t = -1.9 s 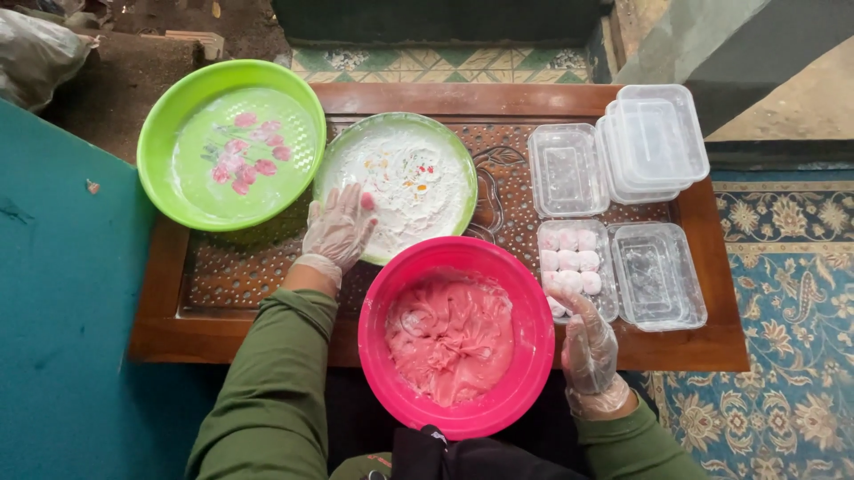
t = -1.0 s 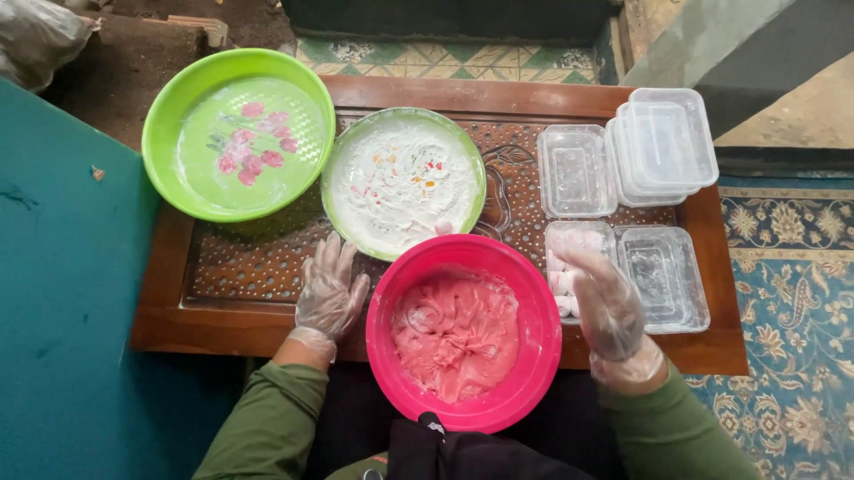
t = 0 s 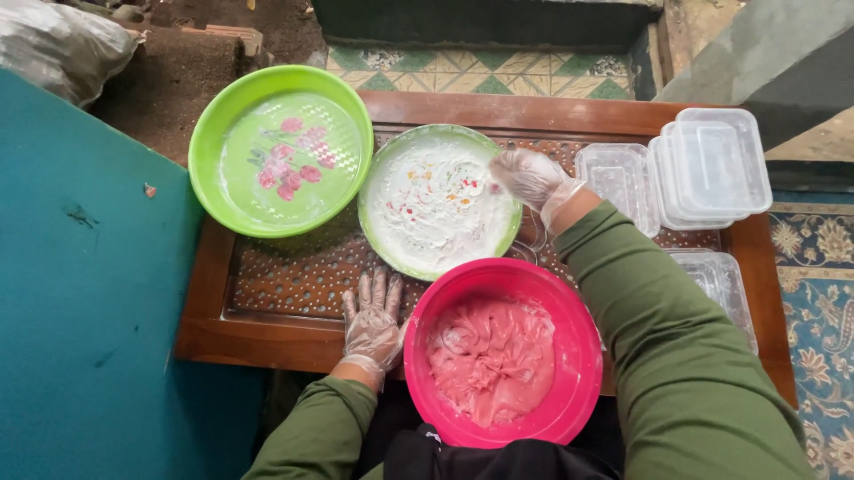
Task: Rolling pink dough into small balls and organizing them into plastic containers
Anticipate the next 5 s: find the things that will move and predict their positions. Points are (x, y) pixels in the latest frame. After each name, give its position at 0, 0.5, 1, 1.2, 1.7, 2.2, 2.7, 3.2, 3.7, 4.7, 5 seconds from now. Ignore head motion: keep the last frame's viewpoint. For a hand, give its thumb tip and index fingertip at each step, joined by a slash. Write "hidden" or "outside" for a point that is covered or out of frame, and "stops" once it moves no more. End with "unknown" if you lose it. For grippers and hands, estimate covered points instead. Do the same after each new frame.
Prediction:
small pink dough ball: (495, 185) (478, 213) (480, 221) (481, 224) (482, 232) (485, 224) (487, 215) (495, 196) (496, 199) (517, 202) (618, 255)
right hand: (494, 166)/(491, 177) (484, 228)/(479, 219) (489, 231)/(476, 196) (495, 254)/(474, 234) (498, 242)/(485, 225) (491, 244)/(472, 226) (490, 224)/(494, 221) (489, 220)/(502, 208) (490, 218)/(506, 212) (511, 207)/(511, 198) (615, 262)/(612, 247)

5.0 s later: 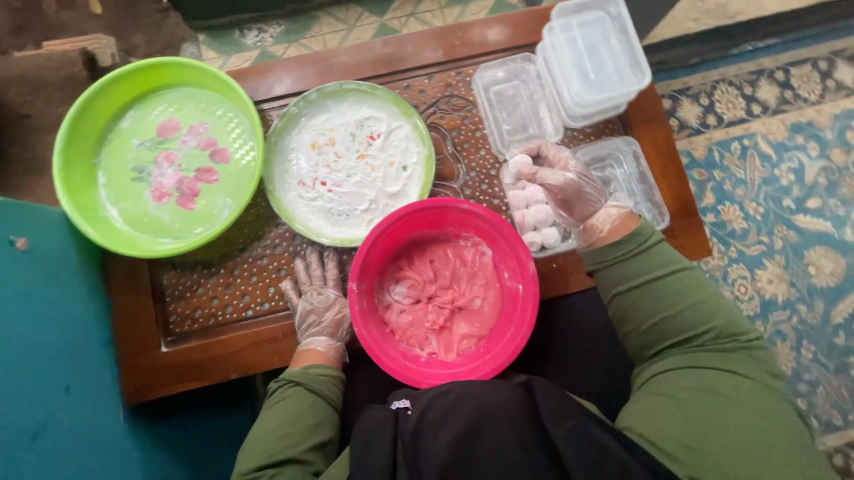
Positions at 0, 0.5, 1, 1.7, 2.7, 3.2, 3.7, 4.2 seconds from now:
small pink dough ball: (520, 165) (564, 234) (571, 234) (565, 226) hidden hidden hidden hidden
clear plastic container of dough balls: (540, 207) (540, 207) (540, 207) (540, 207) (628, 225) (524, 304) (468, 417) (458, 353)
left hand: (353, 286)/(332, 255) (343, 287)/(329, 252) (347, 289)/(329, 255) (355, 282)/(334, 249) (330, 277)/(318, 253) (442, 324)/(423, 258) (448, 407)/(465, 292) (458, 355)/(427, 290)
right hand: (519, 173)/(514, 160) (559, 234)/(566, 227) (564, 229)/(581, 240) (568, 235)/(554, 252) (679, 205)/(683, 210) (565, 208)/(559, 204) (489, 243)/(486, 215) (452, 299)/(431, 281)

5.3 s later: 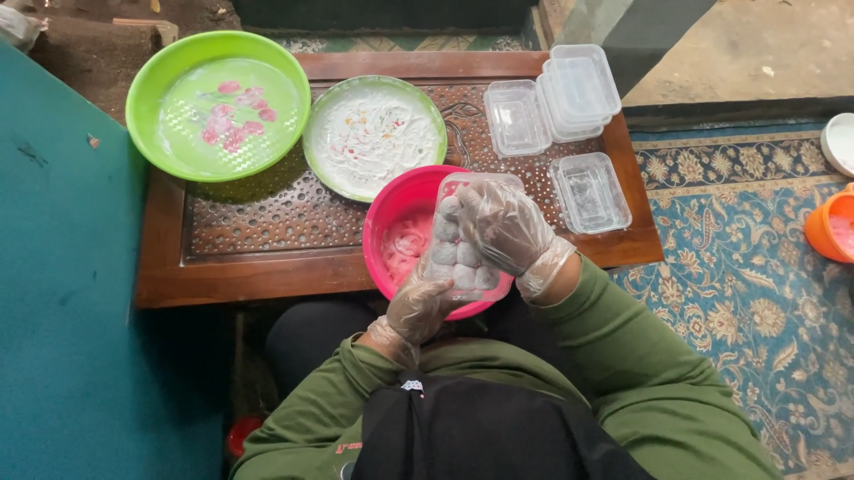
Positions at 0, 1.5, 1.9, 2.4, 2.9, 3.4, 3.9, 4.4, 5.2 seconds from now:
left hand: (462, 273)/(452, 224) (462, 280)/(451, 238) (462, 281)/(451, 238) (463, 278)/(452, 239) (465, 280)/(454, 241) (465, 276)/(456, 237) (468, 277)/(461, 241) (467, 272)/(457, 232) (465, 271)/(454, 234)
right hand: (461, 218)/(449, 200) (469, 205)/(460, 224) (472, 203)/(461, 222) (494, 207)/(478, 189) (456, 207)/(454, 203) (470, 217)/(453, 195) (457, 211)/(463, 217) (490, 218)/(483, 213) (488, 222)/(472, 198)

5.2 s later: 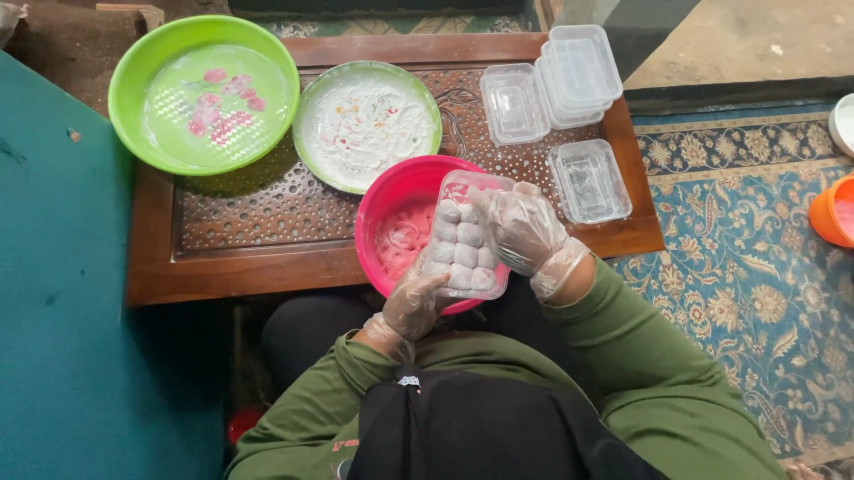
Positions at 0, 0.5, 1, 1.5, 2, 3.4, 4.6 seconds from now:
clear plastic container of dough balls: (471, 236) (490, 252) (540, 203) (550, 192) (528, 192) stops
left hand: (462, 263)/(451, 225) (463, 252)/(467, 232) (426, 246)/(436, 235) (426, 251)/(437, 238) (418, 263)/(426, 243) (405, 312)/(407, 301) (398, 308)/(400, 309)
right hand: (486, 212)/(469, 187) (500, 209)/(502, 197) (588, 214)/(585, 203) (558, 222)/(561, 226) (554, 233)/(554, 233) (375, 231)/(393, 237) (404, 239)/(402, 242)

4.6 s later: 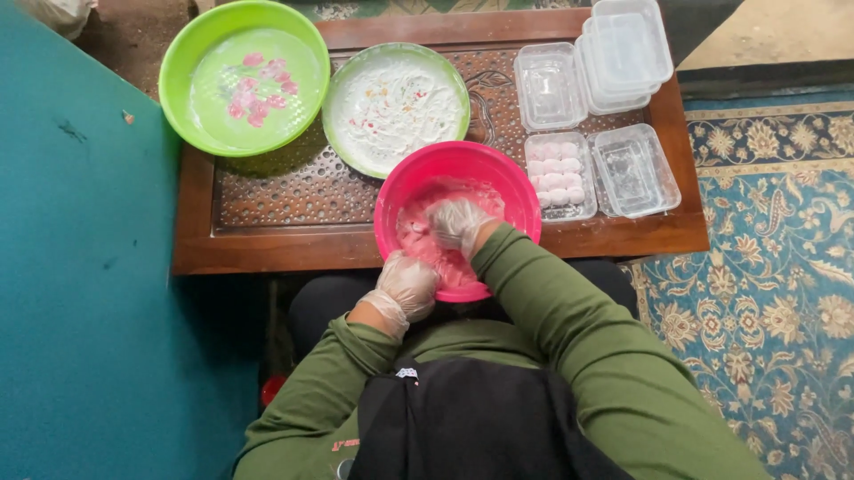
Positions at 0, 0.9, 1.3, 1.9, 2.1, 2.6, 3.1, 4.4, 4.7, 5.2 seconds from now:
stretchy piece of pink dough: hidden hidden (476, 206) (497, 202) (489, 213) (556, 187) (536, 200) (424, 212) (406, 212) (408, 215)
left hand: (426, 289)/(428, 291) (436, 284)/(420, 285) (447, 257)/(448, 247) (455, 257)/(448, 248) (468, 239)/(467, 203) (426, 234)/(423, 228) (432, 218)/(429, 213) (434, 208)/(435, 202) (410, 211)/(412, 207) (410, 213)/(412, 215)
right hand: (437, 220)/(435, 224) (445, 211)/(444, 228) (475, 215)/(467, 206) (509, 218)/(494, 190) (501, 223)/(489, 203) (558, 189)/(556, 176) (543, 205)/(539, 200) (480, 225)/(475, 208) (448, 202)/(447, 208) (469, 181)/(467, 180)

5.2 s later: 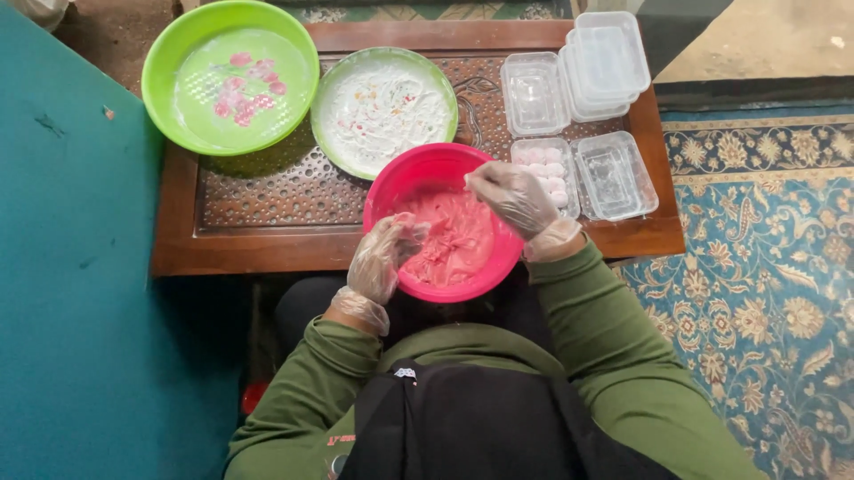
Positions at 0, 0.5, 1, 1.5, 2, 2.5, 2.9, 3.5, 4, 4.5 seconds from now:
stretchy piece of pink dough: (404, 220) (427, 228) (443, 233) (456, 243) (458, 240) (445, 239) (467, 248) (465, 251) (481, 238) (450, 250)
left hand: (406, 217)/(408, 219) (430, 228)/(432, 223) (423, 221)/(444, 223) (461, 248)/(462, 245) (437, 239)/(451, 232) (445, 237)/(445, 244) (457, 243)/(465, 256) (462, 249)/(464, 255) (455, 247)/(457, 246) (456, 254)/(463, 257)
right hand: (465, 186)/(462, 186) (430, 272)/(427, 213) (448, 241)/(443, 223) (461, 239)/(449, 237) (464, 251)/(463, 246) (500, 223)/(493, 198) (462, 261)/(460, 239) (474, 265)/(464, 226) (505, 233)/(502, 230) (449, 280)/(449, 224)

